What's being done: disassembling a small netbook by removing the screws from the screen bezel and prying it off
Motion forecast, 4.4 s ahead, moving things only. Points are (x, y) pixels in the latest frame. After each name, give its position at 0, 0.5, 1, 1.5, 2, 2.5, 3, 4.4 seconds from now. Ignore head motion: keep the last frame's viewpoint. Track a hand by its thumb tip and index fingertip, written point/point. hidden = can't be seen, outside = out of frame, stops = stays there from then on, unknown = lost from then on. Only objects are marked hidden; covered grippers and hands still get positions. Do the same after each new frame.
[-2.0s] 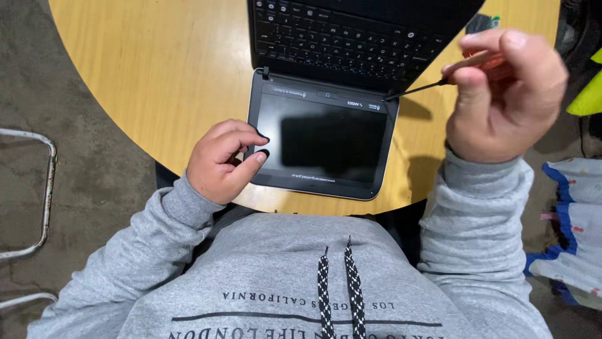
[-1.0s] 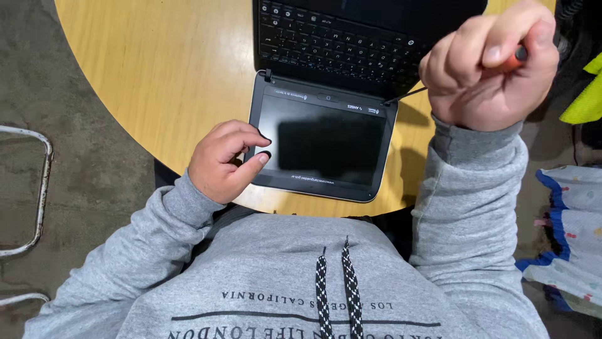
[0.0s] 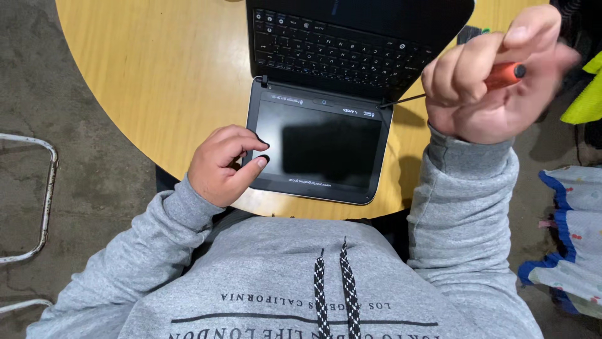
orange-handled screwdriver: (466, 85) (466, 92) (469, 94) (470, 97) (469, 95) (510, 123) (409, 217) (463, 169)
left hand: (264, 157)/(265, 149) (264, 157)/(265, 149) (264, 158)/(265, 149) (264, 157)/(265, 149) (264, 158)/(264, 150) (266, 158)/(266, 150) (373, 188)/(378, 175) (358, 126)/(359, 118)
right hand: (568, 60)/(510, 45) (548, 81)/(504, 53) (554, 109)/(512, 64) (557, 116)/(515, 69) (540, 90)/(528, 78) outside/(575, 121) (472, 335)/(456, 289) (497, 188)/(531, 181)

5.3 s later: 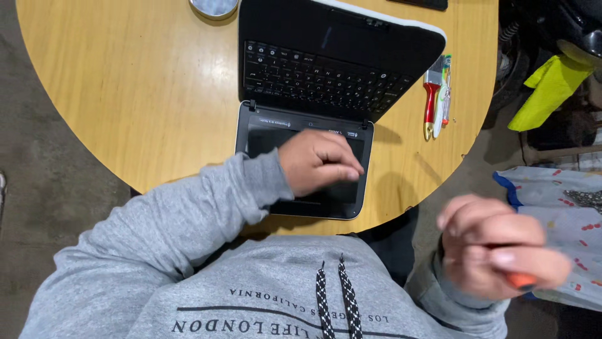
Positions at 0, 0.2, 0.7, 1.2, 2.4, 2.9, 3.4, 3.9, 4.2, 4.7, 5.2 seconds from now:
orange-handled screwdriver: (503, 268) (403, 232) (383, 246) (472, 181) (539, 132) (334, 131) (279, 97) (280, 93) (263, 88) (287, 72) (297, 79)
left hand: (358, 175)/(361, 172) (368, 210)/(368, 208) (372, 218)/(370, 218) (292, 183)/(292, 182) (247, 151)/(246, 151) (244, 140)/(242, 114) (246, 137)/(250, 113) (247, 138)/(251, 112) (248, 139)/(250, 112) (252, 136)/(250, 112) (252, 134)/(251, 112)
right hand: (472, 246)/(501, 255) (376, 227)/(382, 211) (375, 250)/(370, 217) (450, 169)/(451, 172) (513, 130)/(523, 122) (349, 150)/(351, 92) (288, 98)/(300, 56) (286, 98)/(297, 53) (258, 94)/(249, 41) (293, 77)/(274, 60) (316, 55)/(278, 98)

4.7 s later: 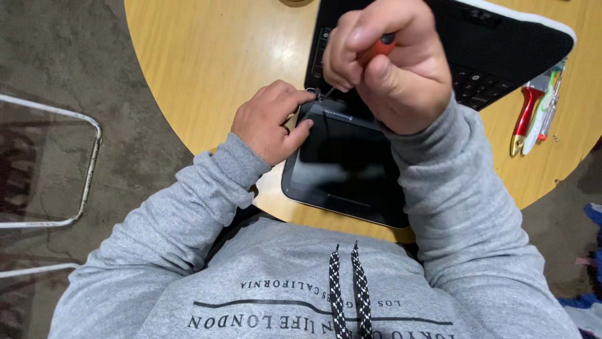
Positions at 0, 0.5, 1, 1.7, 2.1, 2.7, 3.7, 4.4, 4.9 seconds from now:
orange-handled screwdriver: (367, 57) (377, 67) (354, 92) (327, 86) (328, 102) (326, 117) (327, 93) (341, 96) (328, 107)
left hand: (309, 123)/(313, 97) (311, 120)/(313, 98) (328, 104)/(334, 100) (322, 94)/(327, 101) (321, 97)/(327, 79) (313, 106)/(326, 101) (327, 102)/(330, 103) (325, 102)/(330, 99) (330, 104)/(330, 73)
right hand: (374, 63)/(355, 41) (408, 40)/(349, 86) (407, 71)/(349, 105) (326, 97)/(320, 73) (365, 98)/(322, 94) (353, 129)/(307, 112) (341, 129)/(318, 74) (370, 124)/(327, 94) (355, 111)/(304, 99)

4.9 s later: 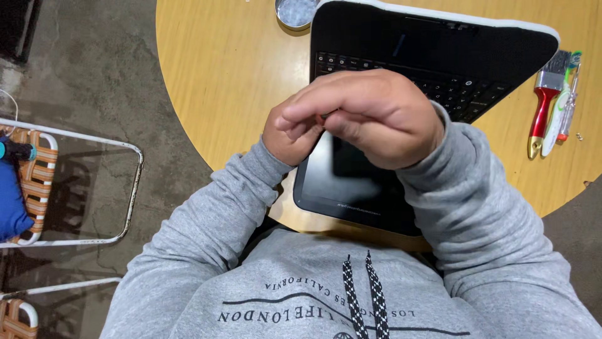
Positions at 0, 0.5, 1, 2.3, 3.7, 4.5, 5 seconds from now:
orange-handled screwdriver: (321, 120) (315, 108) (322, 106) (334, 101) (333, 95) (334, 99) (342, 147)
left hand: (329, 117)/(329, 89) (330, 113)/(327, 118) (325, 113)/(331, 110) (306, 98)/(315, 94) (311, 103)/(319, 98) (321, 113)/(328, 106) (330, 144)/(342, 134)
right hand: (327, 120)/(287, 113) (297, 120)/(306, 84) (310, 116)/(300, 85) (336, 90)/(331, 73) (328, 93)/(322, 73) (333, 105)/(323, 79) (352, 194)/(360, 134)

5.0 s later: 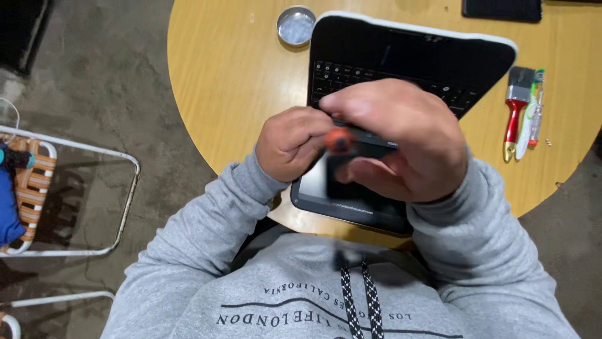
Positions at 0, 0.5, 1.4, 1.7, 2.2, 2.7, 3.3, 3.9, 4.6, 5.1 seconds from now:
orange-handled screwdriver: (337, 141) (262, 119) (243, 118) (253, 97) (280, 115) (296, 129) (255, 132) (270, 124) (286, 133) (286, 133)
left hand: (326, 138)/(336, 130) (309, 145)/(318, 149) (278, 147)/(285, 149) (260, 134)/(267, 131) (271, 140)/(277, 138) (274, 144)/(280, 144) (245, 151)/(250, 148) (257, 154)/(257, 139) (316, 218)/(329, 195) (319, 204)/(324, 201)
right hand: (346, 167)/(351, 113) (370, 197)/(378, 163) (444, 186)/(444, 184) (527, 177)/(532, 188) (551, 155)/(582, 158) (546, 157)/(576, 154) (571, 214)/(584, 222) (385, 231)/(388, 211) (381, 224)/(384, 207) (385, 229)/(388, 209)

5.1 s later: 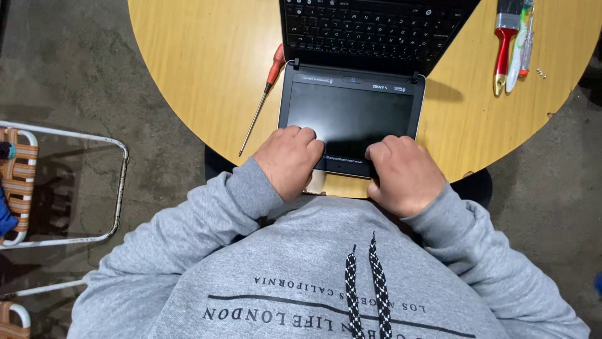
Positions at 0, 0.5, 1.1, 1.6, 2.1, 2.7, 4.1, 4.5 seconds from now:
left hand: (307, 160)/(312, 157) (327, 172)/(323, 151) (333, 173)/(329, 147) (330, 175)/(328, 151) (331, 176)/(326, 151) (332, 178)/(326, 153) (287, 89)/(289, 75) (278, 80)/(284, 71)
right hand: (375, 180)/(377, 160) (373, 182)/(377, 159) (378, 182)/(380, 156) (392, 184)/(395, 160) (392, 128)/(409, 119) (404, 109)/(416, 92) (408, 101)/(421, 82) (408, 101)/(421, 82)

